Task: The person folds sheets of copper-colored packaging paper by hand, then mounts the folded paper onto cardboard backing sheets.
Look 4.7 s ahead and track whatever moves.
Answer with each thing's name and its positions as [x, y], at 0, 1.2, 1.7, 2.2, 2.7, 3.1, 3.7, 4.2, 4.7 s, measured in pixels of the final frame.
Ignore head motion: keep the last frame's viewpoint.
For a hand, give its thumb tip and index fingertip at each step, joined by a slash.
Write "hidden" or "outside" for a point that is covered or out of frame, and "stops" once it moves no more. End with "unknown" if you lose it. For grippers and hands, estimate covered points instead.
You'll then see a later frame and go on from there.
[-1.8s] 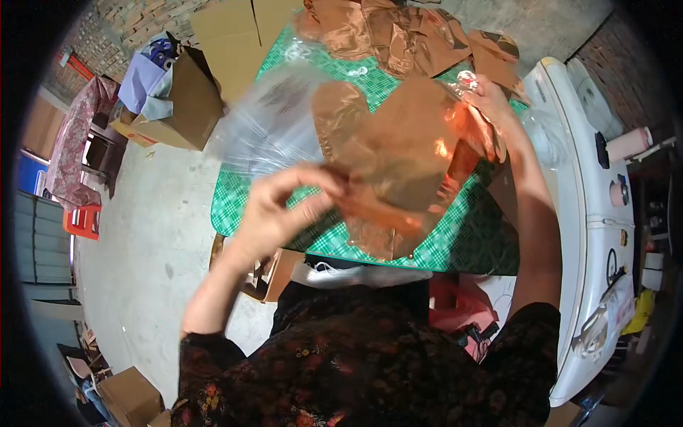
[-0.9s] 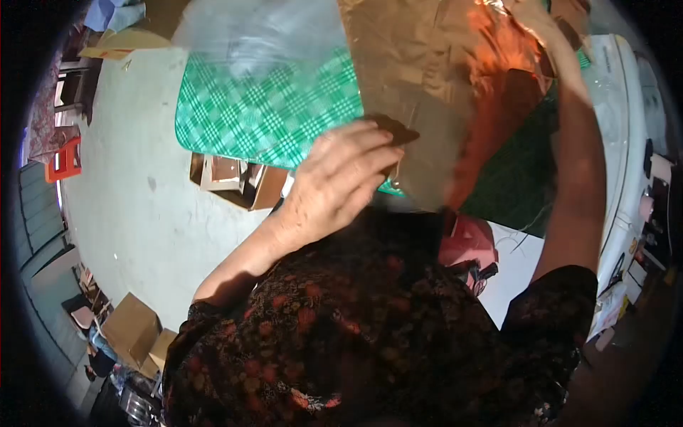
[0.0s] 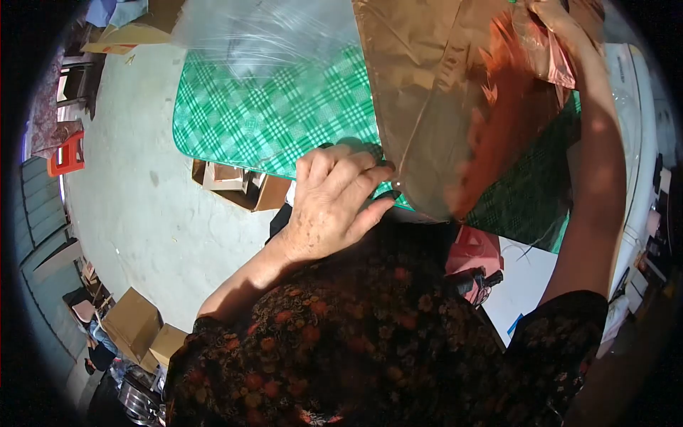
copper foil sheet: [475, 101] [465, 95] [464, 89] [474, 91] [462, 81] stops
copper foil sheet: [585, 14] [585, 14] [585, 14] [585, 14] [585, 14] [585, 14] [585, 14] [589, 14] [585, 29]
left hand: [388, 204]/[388, 172] [382, 192]/[392, 174] [383, 192]/[393, 177] [386, 196]/[393, 179] [514, 110]/[517, 39] [510, 111]/[509, 48] [509, 118]/[513, 56] [517, 122]/[513, 73] [611, 44]/[589, 31]
right hand: [522, 9]/[518, 9] outside [515, 4]/outside [443, 76]/[469, 30] [451, 83]/[472, 32] [483, 52]/[495, 22] [563, 12]/[577, 15] [583, 20]/[587, 25] [604, 24]/[607, 32]

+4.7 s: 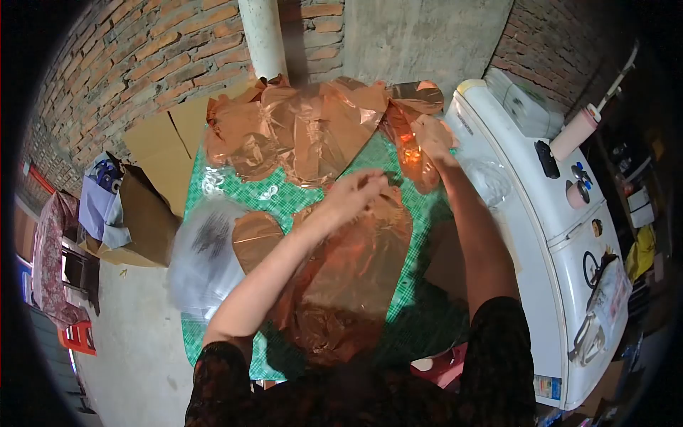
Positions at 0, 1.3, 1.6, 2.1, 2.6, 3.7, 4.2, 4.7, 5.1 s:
copper foil sheet: [412, 137] [375, 79] [303, 111] [278, 217] [290, 262] [344, 281] [345, 281] [349, 277] [342, 280]
left hand: [385, 181]/[379, 177] [351, 36]/[355, 32] [256, 45]/[265, 48] [251, 165]/[255, 168] [190, 280]/[188, 262] [313, 381]/[306, 379] [316, 380]/[310, 378] [298, 353]/[283, 342] [334, 336]/[319, 300]
right hand: [411, 124]/[419, 125] [387, 118]/[393, 101] [403, 90]/[410, 89] [276, 190]/[267, 170] [332, 220]/[335, 208] [299, 211]/[308, 206] [300, 214]/[308, 206] [296, 217]/[306, 207] [298, 217]/[303, 209]

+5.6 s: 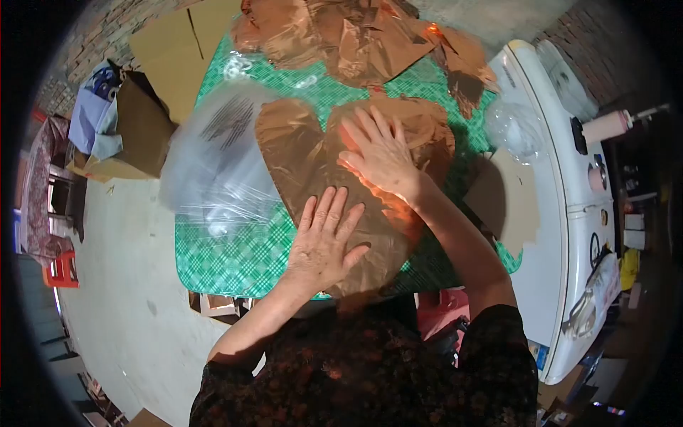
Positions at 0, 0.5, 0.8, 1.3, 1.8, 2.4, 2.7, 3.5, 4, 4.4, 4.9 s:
small printed bag with white handles: [593, 294] [593, 294] [593, 294] [593, 294] [593, 294] [593, 294] [602, 305] [612, 281] [598, 229] stops
right hand: [344, 152]/[351, 116] [389, 117]/[402, 90] [367, 153]/[379, 121] [373, 163]/[379, 126] [395, 137]/[402, 114] [480, 142]/[493, 120] [605, 247]/[613, 248] [622, 284]/[625, 289] [602, 225]/[601, 223] [608, 266]/[612, 270] [606, 248]/[610, 264]

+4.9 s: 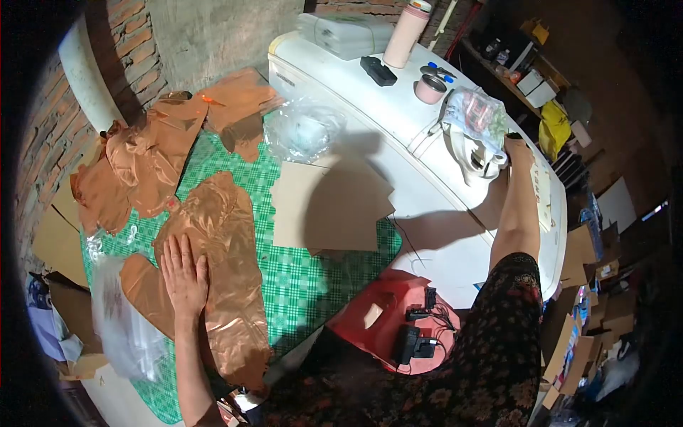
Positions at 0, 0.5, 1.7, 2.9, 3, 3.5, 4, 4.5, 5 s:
smartphone with lanyard: [514, 140] [517, 137] [312, 208] [327, 208] [327, 207] [324, 208] [321, 210] [324, 207] [323, 197]
right hand: [501, 136]/[520, 144] [504, 132]/[530, 143] [325, 248]/[332, 203] [344, 191]/[330, 171] [343, 194]/[335, 171] [353, 218]/[338, 201] [328, 204]/[308, 188] [317, 210]/[321, 181] [317, 224]/[336, 187]

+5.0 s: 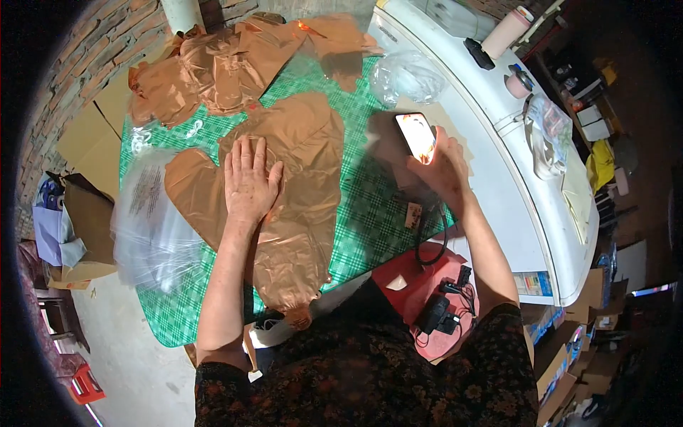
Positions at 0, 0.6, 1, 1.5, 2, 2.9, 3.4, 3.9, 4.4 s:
smartphone with lanyard: [419, 141] [595, 189] [593, 200] [583, 197] [581, 206] stops
left hand: [278, 163]/[259, 138] [275, 163]/[259, 138] [271, 163]/[259, 137] [271, 165]/[260, 136] [277, 165]/[257, 140] [265, 155]/[242, 133] [260, 156]/[249, 132] stops
right hand: [411, 161]/[436, 134] [586, 201]/[606, 194] [582, 196]/[596, 211] [579, 196]/[590, 206] [472, 120]/[479, 92] [274, 141]/[269, 117] [272, 142]/[267, 118] [276, 242]/[256, 214] [310, 304]/[289, 286]

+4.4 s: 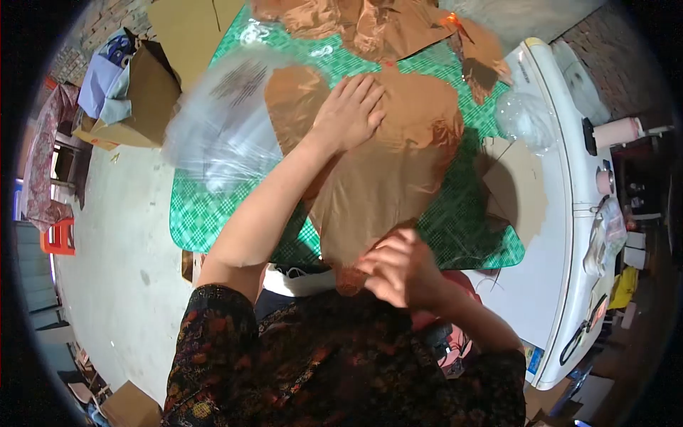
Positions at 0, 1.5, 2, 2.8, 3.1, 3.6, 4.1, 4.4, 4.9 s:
left hand: [381, 112]/[379, 86] [404, 128]/[398, 97] unknown
right hand: [366, 276]/[358, 249] [430, 92]/[441, 81] [428, 76]/[443, 82] [428, 79]/[427, 70] [417, 101]/[414, 81] [404, 105]/[403, 82] [399, 108]/[400, 82] [397, 110]/[399, 83] [403, 109]/[399, 82]

